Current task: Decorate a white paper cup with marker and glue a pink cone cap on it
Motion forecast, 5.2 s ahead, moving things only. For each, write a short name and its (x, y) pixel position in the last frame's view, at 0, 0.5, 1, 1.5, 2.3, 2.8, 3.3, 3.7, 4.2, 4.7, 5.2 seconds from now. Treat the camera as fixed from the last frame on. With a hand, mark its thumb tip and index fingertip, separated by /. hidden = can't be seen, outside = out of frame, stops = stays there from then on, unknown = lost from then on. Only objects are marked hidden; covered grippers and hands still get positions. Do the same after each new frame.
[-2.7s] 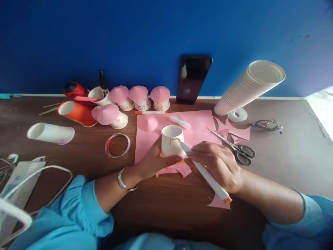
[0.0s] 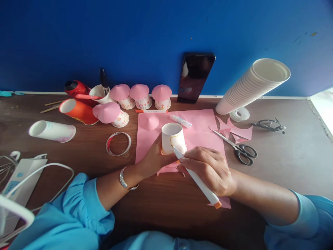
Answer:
white marker with orange end: (196, 178) (197, 176) (202, 171) (204, 169) (198, 175) (197, 175) (202, 169) (204, 166) (209, 169) (204, 171) (204, 170)
left hand: (188, 158)/(178, 141) (187, 159)/(179, 142) (183, 152)/(179, 145) (183, 152)/(179, 147) (188, 159)/(180, 140) (188, 160)/(179, 136) (184, 153)/(180, 145) (183, 152)/(180, 144) (181, 153)/(179, 143) (184, 154)/(182, 145) (185, 156)/(181, 146)
right hand: (185, 167)/(177, 164) (187, 166)/(177, 160) (189, 158)/(185, 157) (190, 156)/(187, 154) (191, 166)/(179, 160) (190, 166)/(178, 159) (191, 157)/(184, 155) (190, 154)/(187, 152) (192, 156)/(190, 155) (191, 159)/(184, 156) (193, 157)/(185, 154)

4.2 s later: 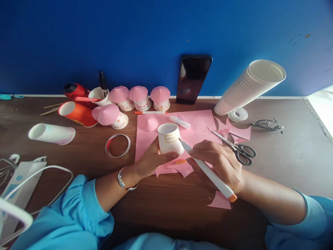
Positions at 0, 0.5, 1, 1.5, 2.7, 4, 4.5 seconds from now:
white paper cup with yellow drawings: (170, 140) (171, 140) (172, 141) (171, 140) (170, 136) (177, 138) (166, 135)
white marker with orange end: (207, 170) (202, 172) (202, 171) (201, 172) (201, 142) (199, 158) (200, 149)
left hand: (180, 154)/(178, 144) (182, 155)/(180, 146) (184, 157)/(180, 147) (182, 155)/(181, 146) (170, 147)/(177, 138) (173, 152)/(180, 135) (178, 150)/(161, 130)
right hand: (190, 157)/(188, 156) (189, 160)/(182, 157) (191, 158)/(183, 155) (189, 160)/(183, 159) (181, 153)/(186, 135) (190, 162)/(184, 162) (190, 149)/(184, 150)

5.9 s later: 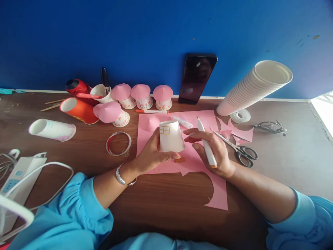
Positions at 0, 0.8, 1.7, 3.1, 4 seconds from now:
white marker with orange end: (207, 142) (211, 168) (209, 163) stops
right hand: (192, 145)/(188, 137) (192, 164)/(190, 161) (192, 160)/(189, 157) (192, 159)/(190, 156) (193, 160)/(193, 159)

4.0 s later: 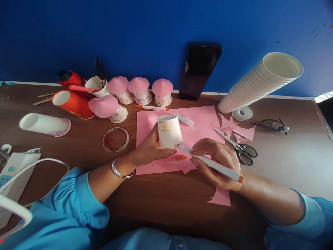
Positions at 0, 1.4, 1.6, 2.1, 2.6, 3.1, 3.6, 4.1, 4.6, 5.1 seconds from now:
white marker with orange end: (211, 163) (209, 161) (209, 161) (207, 161) (208, 164) (210, 162) (212, 162) (211, 162) (219, 143) (222, 146)
left hand: (178, 152)/(178, 123) (175, 152)/(177, 127) (175, 152)/(177, 128) (176, 152)/(178, 127) (178, 151)/(177, 119) (178, 152)/(178, 121) (178, 151)/(179, 119) (179, 150)/(181, 122) (170, 150)/(177, 128) (169, 153)/(176, 128)
right hand: (193, 158)/(193, 158) (192, 156)/(190, 155) (191, 155)/(189, 155) (191, 155)/(189, 154) (191, 157)/(189, 158) (193, 156)/(192, 157) (195, 155)/(193, 155) (193, 155)/(191, 156) (202, 142)/(202, 142) (206, 146)/(202, 144)

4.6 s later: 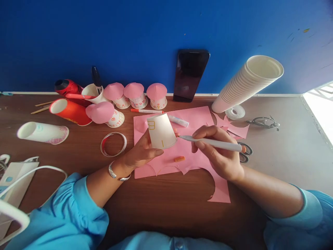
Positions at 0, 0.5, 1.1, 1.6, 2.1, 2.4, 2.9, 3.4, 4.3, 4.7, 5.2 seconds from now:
white paper cup with yellow drawings: (162, 132) (163, 134) (170, 135) (167, 137) stops
white marker with orange end: (211, 142) (213, 145) (201, 148) (196, 156) (204, 181) (203, 178) (202, 177) (202, 177) (210, 171) stops
left hand: (166, 152)/(172, 130) (165, 155)/(171, 130) (165, 156)/(178, 131) (177, 160)/(177, 139) (179, 160)/(176, 136) (179, 160)/(178, 132) (180, 161)/(179, 131) (179, 160)/(179, 129) (172, 154)/(175, 130) (170, 157)/(177, 133) (169, 156)/(178, 133)
right hand: (195, 142)/(195, 142) (198, 146)/(195, 144) (189, 148)/(183, 149) (186, 157)/(177, 154) (191, 175)/(187, 175) (188, 170)/(186, 172) (187, 169)/(186, 168) (187, 168)/(186, 169) (192, 161)/(192, 161) (194, 162)/(195, 163) (194, 160)/(193, 162)

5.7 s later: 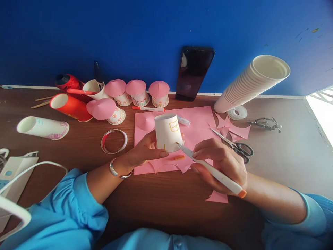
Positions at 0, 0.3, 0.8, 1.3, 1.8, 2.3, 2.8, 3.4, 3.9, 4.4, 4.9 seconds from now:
white paper cup with yellow drawings: (168, 133) (168, 133) (168, 133) (168, 132) (172, 142) (176, 138) (168, 129) stops
white marker with orange end: (211, 169) (210, 169) (211, 171) (223, 167) (201, 139) (199, 140) (224, 187) (204, 174) (204, 172) stops
left hand: (172, 155)/(181, 133) (172, 155)/(180, 135) (170, 154)/(178, 134) (170, 152)/(178, 130) (168, 164)/(184, 143) (180, 161)/(180, 132) (169, 149)/(176, 126) (174, 150)/(180, 127) (174, 150)/(181, 129) (174, 150)/(181, 130) (173, 151)/(177, 130)
right hand: (194, 159)/(192, 162) (192, 159)/(193, 162) (194, 159)/(195, 164) (208, 176)/(197, 158) (180, 159)/(186, 131) (181, 152)/(184, 127) (200, 170)/(190, 169) (191, 163)/(187, 161) (190, 161)/(187, 160) (191, 160)/(187, 161) (189, 158)/(187, 160)

